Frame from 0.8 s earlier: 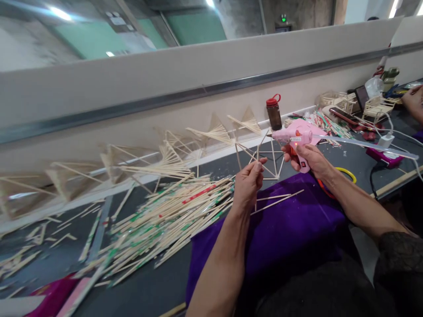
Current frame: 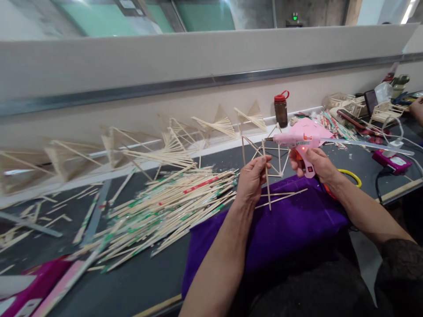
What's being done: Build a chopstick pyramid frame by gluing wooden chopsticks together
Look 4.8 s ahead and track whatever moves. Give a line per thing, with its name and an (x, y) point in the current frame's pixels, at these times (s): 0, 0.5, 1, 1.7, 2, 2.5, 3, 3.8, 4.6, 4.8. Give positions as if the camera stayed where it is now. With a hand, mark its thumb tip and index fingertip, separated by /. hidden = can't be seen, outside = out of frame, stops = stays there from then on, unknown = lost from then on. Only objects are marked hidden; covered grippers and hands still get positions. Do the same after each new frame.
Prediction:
right hand: (303, 149)/(289, 160) (302, 151)/(293, 162) (300, 152)/(297, 165) (305, 141)/(290, 157) (306, 140)/(288, 156) (297, 155)/(287, 160) (300, 150)/(294, 161) (295, 152)/(299, 165) stops

